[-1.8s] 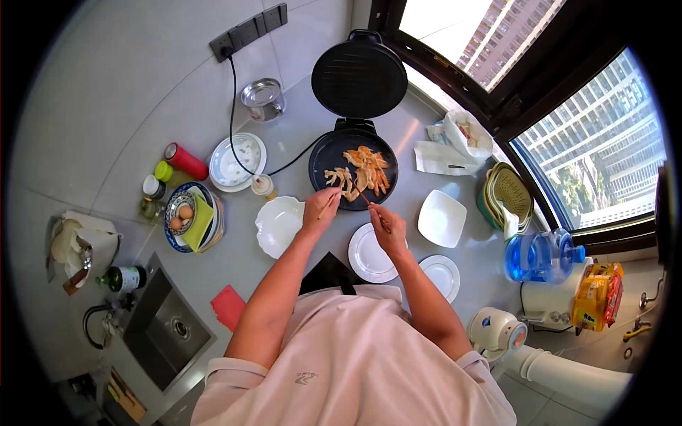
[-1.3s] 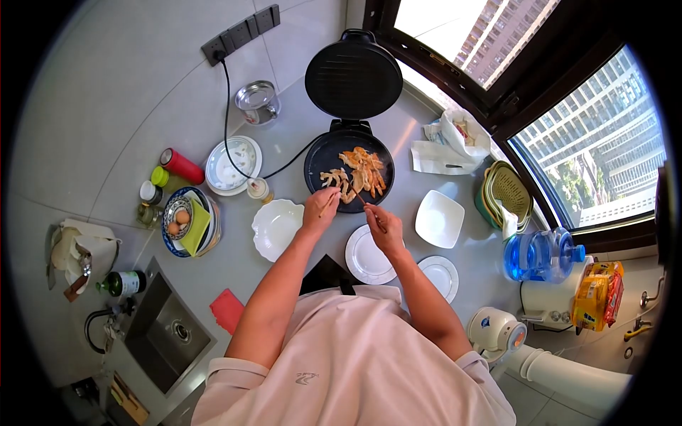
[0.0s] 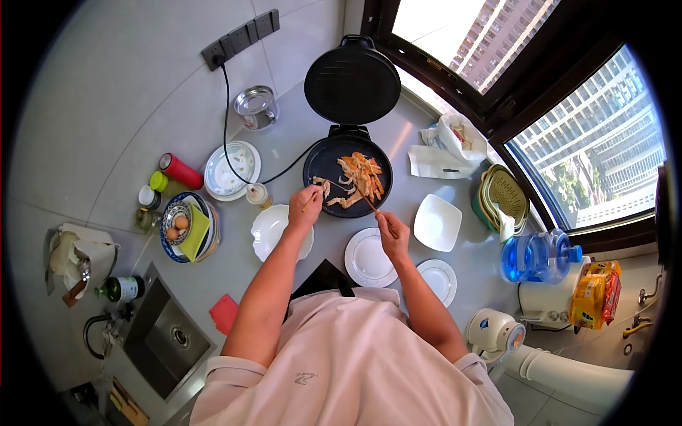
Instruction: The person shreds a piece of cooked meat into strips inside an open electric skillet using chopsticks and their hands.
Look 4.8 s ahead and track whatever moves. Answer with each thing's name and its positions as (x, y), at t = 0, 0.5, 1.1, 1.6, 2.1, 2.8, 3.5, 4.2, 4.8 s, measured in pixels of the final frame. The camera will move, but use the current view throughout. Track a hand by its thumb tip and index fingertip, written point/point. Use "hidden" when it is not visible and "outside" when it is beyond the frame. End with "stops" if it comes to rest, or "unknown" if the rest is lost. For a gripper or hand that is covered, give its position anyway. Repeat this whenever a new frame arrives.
light wooden chopstick: (317, 196) (331, 202) (322, 206) (330, 208) (326, 207) (320, 200) (320, 206) (315, 203) (320, 200)
left hand: (321, 190)/(320, 188) (341, 194)/(340, 189) (332, 198)/(331, 193) (340, 200)/(338, 195) (337, 195)/(335, 195) (330, 192)/(329, 191) (334, 200)/(333, 196) (327, 195)/(326, 193) (330, 191)/(328, 190)

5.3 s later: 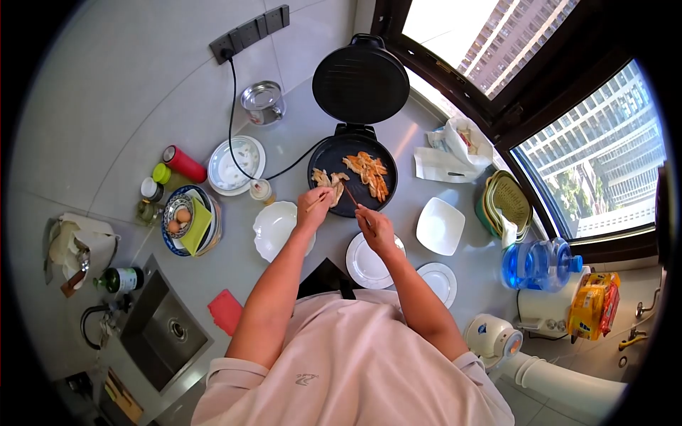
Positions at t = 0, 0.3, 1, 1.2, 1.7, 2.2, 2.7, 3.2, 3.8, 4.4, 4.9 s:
light wooden chopstick: (320, 200) (317, 198) (311, 196) (307, 197) (314, 198) (322, 199) (323, 199) (339, 209) (342, 215) (339, 215) (326, 210)
dark brown chopstick: (358, 208) (362, 206) (360, 200) (370, 203) (374, 206) (366, 208) (382, 211) (379, 213) (379, 218) stops
pale piece of cooked meat: (335, 186) (335, 185) (334, 180) (334, 176) (334, 176) (338, 184) (341, 184) (354, 187) stops
left hand: (333, 192)/(331, 189) (331, 190)/(329, 189) (326, 188)/(325, 187) (322, 189)/(322, 189) (328, 189)/(326, 187) (334, 193)/(332, 188) (333, 193)/(331, 190) (351, 201)/(349, 198) (352, 206)/(351, 205) (350, 208)/(347, 205) (338, 203)/(335, 200)
right hand: (359, 216)/(358, 212) (362, 214)/(362, 211) (363, 214)/(364, 211) (369, 212)/(369, 209) (369, 206)/(370, 203) (366, 213)/(367, 212) (383, 215)/(382, 211) (381, 223)/(382, 219) (384, 231)/(384, 228) stops

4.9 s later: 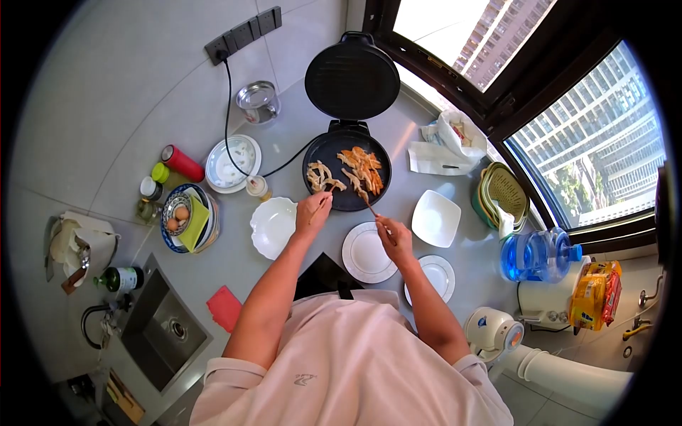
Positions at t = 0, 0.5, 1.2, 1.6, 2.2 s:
dark brown chopstick: (374, 213) (360, 211) (352, 211) (367, 217) hidden
left hand: (332, 196)/(330, 193) (334, 201)/(332, 196) (331, 194)/(328, 191) (339, 196)/(336, 193) (349, 196)/(346, 194)
right hand: (378, 224)/(378, 221) (364, 220)/(365, 218) (358, 228)/(360, 226) (370, 226)/(371, 225) (351, 213)/(352, 201)

